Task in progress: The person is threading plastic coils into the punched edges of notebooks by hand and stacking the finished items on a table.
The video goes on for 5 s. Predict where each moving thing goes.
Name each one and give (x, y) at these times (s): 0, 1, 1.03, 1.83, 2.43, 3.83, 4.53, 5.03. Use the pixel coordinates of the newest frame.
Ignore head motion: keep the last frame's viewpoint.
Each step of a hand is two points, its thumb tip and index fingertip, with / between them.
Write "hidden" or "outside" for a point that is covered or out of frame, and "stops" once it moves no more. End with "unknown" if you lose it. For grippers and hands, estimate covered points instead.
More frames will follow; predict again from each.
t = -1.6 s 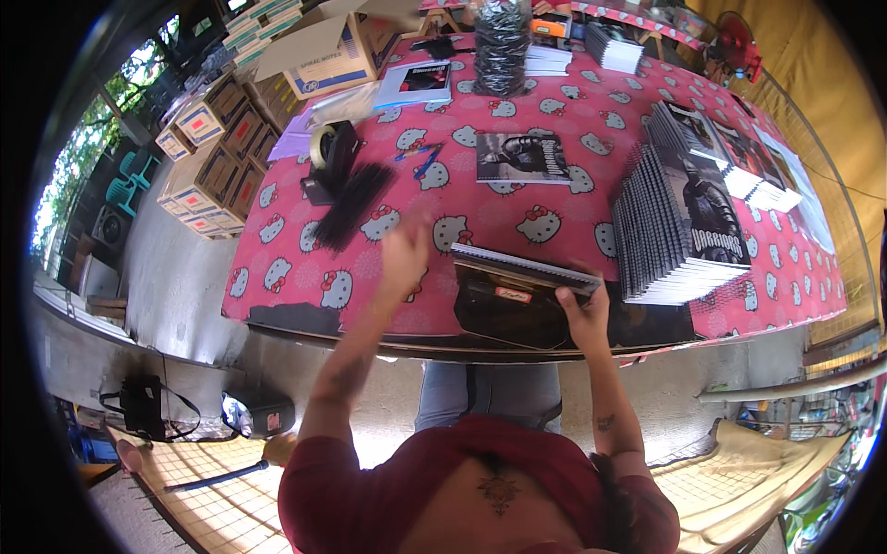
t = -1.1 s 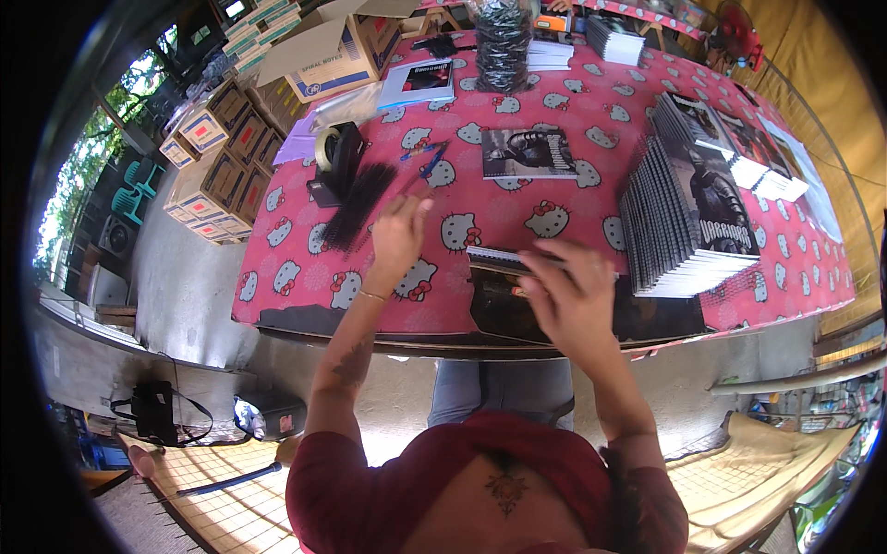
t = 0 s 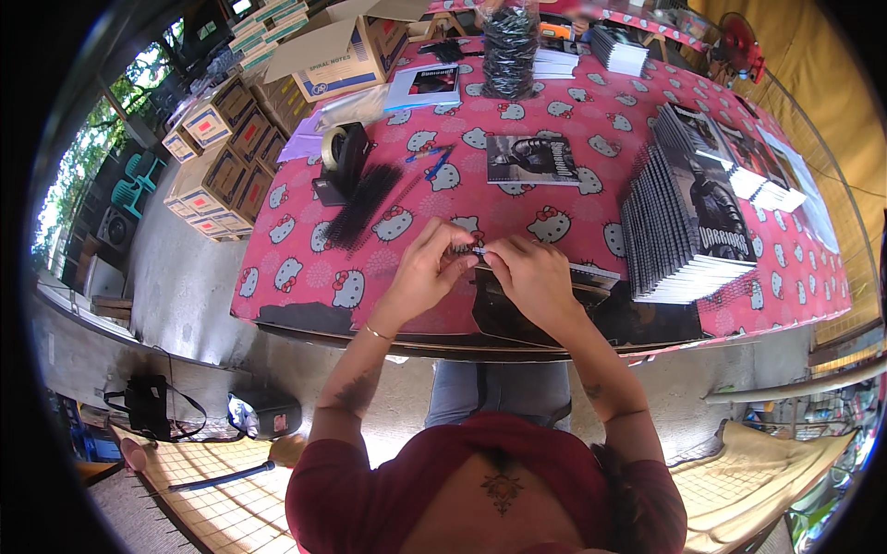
black Warriors notebook: (571, 273) (517, 264) (512, 263) (541, 269) (573, 282) (494, 255) stops
black plastic spiral coil: (455, 249) (440, 248) (440, 245) (496, 250) (561, 272) (515, 254) stops
left hand: (472, 251)/(468, 238) (511, 303)/(489, 249) (510, 299)/(486, 246) (537, 308)/(528, 252) (553, 297)/(547, 240) (573, 302)/(564, 236) (565, 273)/(562, 259) (563, 280)/(558, 270)
right hand: (491, 257)/(497, 253) (522, 259)/(517, 248) (522, 261)/(515, 247) (561, 271)/(548, 249) (588, 296)/(603, 247) (554, 283)/(550, 265) (575, 284)/(572, 265) (575, 279)/(580, 273)

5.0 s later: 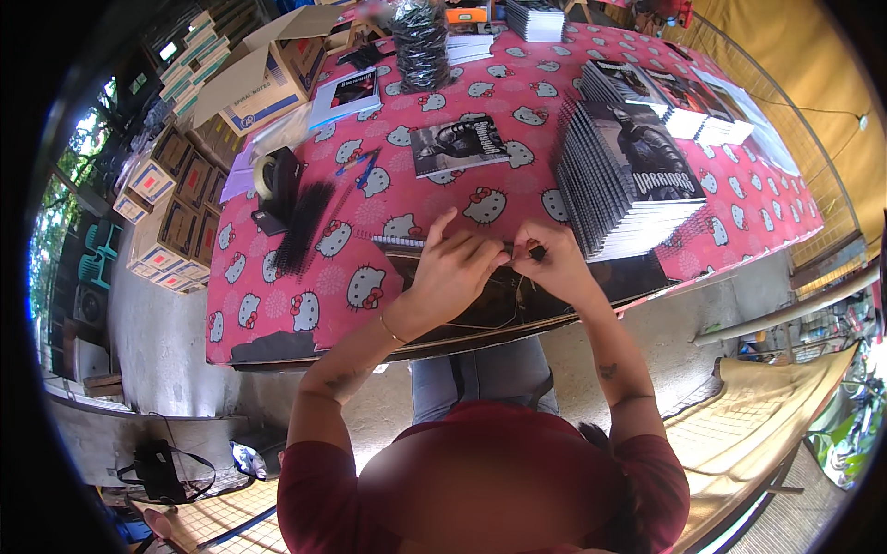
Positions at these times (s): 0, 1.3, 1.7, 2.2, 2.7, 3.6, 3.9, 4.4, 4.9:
black Warriors notebook: (430, 251) (657, 154) (644, 148) stops
black Warriors notebook: (457, 144) (457, 144) (460, 142) (491, 190) (478, 231) (461, 244) (510, 245) (513, 244) (488, 242)
black plastic spiral coil: (443, 247) (615, 156) (609, 148) (609, 148) (609, 148) hidden hidden hidden hidden
black plastic spiral coil: hidden hidden hidden hidden hidden (343, 199) (381, 258) (382, 244) (395, 238)
left hand: (501, 258)/(494, 249) (642, 124)/(631, 103) (464, 162)/(469, 149) (462, 147)/(468, 136) (455, 217)/(462, 202) (365, 209)/(362, 194) (407, 253)/(405, 236) (417, 243)/(412, 228) (427, 245)/(422, 229)
right hand: (515, 254)/(518, 247) (626, 175)/(635, 151) (620, 189)/(631, 160) (524, 230)/(533, 198) (511, 261)/(518, 236) (475, 258)/(476, 224) (430, 242)/(430, 234) (432, 243)/(436, 235) (454, 244)/(452, 234)

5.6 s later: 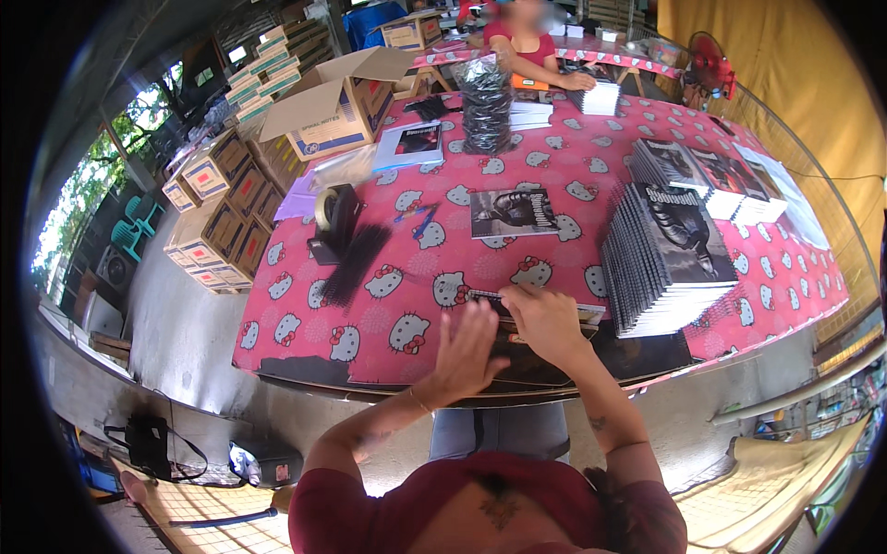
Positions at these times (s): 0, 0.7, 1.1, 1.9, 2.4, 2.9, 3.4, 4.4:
black Warriors notebook: (534, 307) (528, 308) (527, 315) (508, 308) (502, 304) (508, 306) (510, 307) (697, 241)
black plastic spiral coil: (468, 292) (507, 299) (514, 307) (504, 301) (498, 299) (499, 302) (503, 300) (652, 238)
left hand: (504, 344)/(484, 294) (523, 337)/(514, 280) (532, 356)/(526, 301) (541, 349)/(536, 291) (550, 353)/(550, 296) (557, 318)/(555, 298) (549, 313)/(547, 303) (627, 223)/(655, 211)
right hand: (510, 304)/(506, 296) (540, 312)/(534, 296) (568, 323)/(571, 288) (540, 318)/(541, 308) (546, 320)/(544, 315) (555, 320)/(552, 307) (571, 312)/(572, 308) (738, 294)/(751, 279)

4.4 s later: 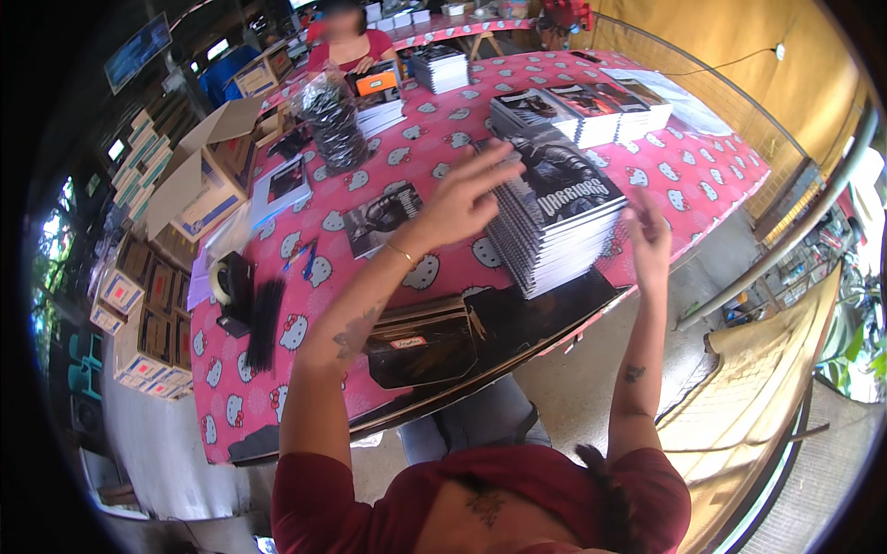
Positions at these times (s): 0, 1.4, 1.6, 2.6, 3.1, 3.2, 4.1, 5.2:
black Warriors notebook: (383, 217) (384, 223) (377, 225) (425, 277) (424, 295) (414, 307) (422, 311) (406, 315)
black plastic spiral coil: hidden hidden hidden hidden hidden hidden (264, 317) (321, 356)
left hand: (481, 188)/(504, 165) (388, 261)/(388, 242) (390, 254)/(388, 235) (405, 265)/(414, 237) (404, 302)/(411, 274) (405, 316)/(406, 285) (270, 307)/(268, 309) (341, 336)/(332, 323)
right hand: (632, 209)/(642, 189) (487, 309)/(484, 293) (478, 313)/(475, 296) (468, 298)/(473, 277) (453, 311)/(456, 284) (447, 318)/(451, 282) (464, 305)/(467, 293) (365, 315)/(365, 310)

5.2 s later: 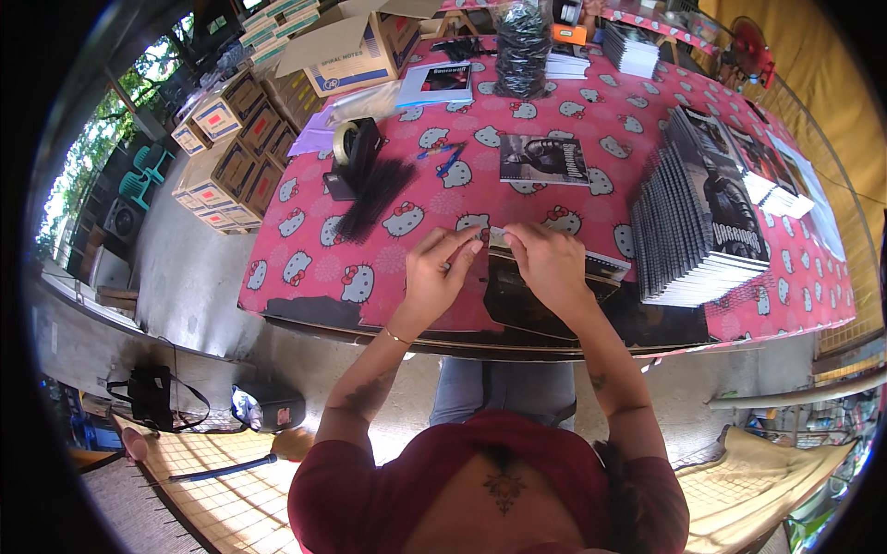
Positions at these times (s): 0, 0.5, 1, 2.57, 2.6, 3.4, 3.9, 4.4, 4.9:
black plastic spiral coil: (446, 255) (465, 237) (476, 228) (514, 244) (515, 240) (540, 247) stops
left hand: (478, 246)/(476, 229) (487, 244)/(488, 226) (503, 239)/(500, 225) (545, 309)/(543, 248) (546, 290)/(538, 229) (557, 302)/(561, 239) (568, 310)/(578, 250) (583, 274)/(586, 251) (569, 268)/(575, 256)
right hand: (511, 238)/(513, 234) (510, 243)/(510, 237) (523, 245)/(524, 231) (559, 260)/(559, 236) (558, 260)/(559, 234) (573, 268)/(585, 248) (576, 277)/(576, 266) (589, 278)/(589, 262) (594, 266)/(605, 257)

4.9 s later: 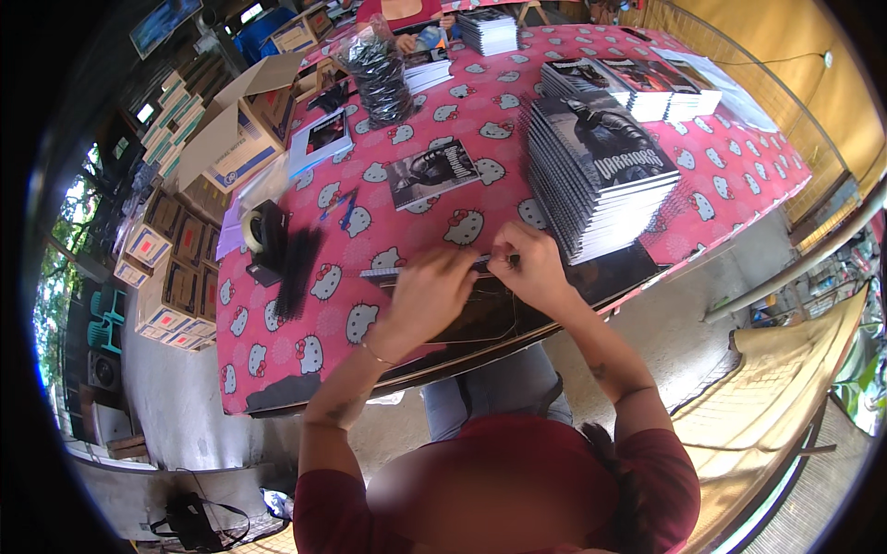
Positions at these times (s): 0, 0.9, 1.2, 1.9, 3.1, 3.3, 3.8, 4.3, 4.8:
black Warriors notebook: (423, 271) (607, 140) stops
black Warriors notebook: (432, 172) (432, 172) (432, 172) (435, 194) (456, 274) (443, 272) (455, 270) (435, 275) (481, 265)
black plastic spiral coil: (423, 267) (562, 151) (571, 144) (569, 144) (569, 144) (569, 144) hidden hidden hidden
black plastic spiral coil: hidden hidden hidden hidden hidden hidden (296, 267) (318, 267) (363, 307)
left hand: (469, 270)/(469, 257) (608, 113)/(587, 88) (587, 86)/(563, 101) (421, 200)/(409, 191) (429, 290)/(432, 237) (390, 293)/(365, 260) (311, 266)/(302, 257) (341, 273)/(334, 260) (380, 292)/(378, 283)
right hand: (493, 257)/(499, 244) (676, 143)/(685, 131) (605, 160)/(607, 154) (497, 283)/(495, 265) (493, 285)/(502, 246) (490, 283)/(511, 234) (492, 275)/(498, 239) (463, 285)/(462, 246) (401, 278)/(400, 271)

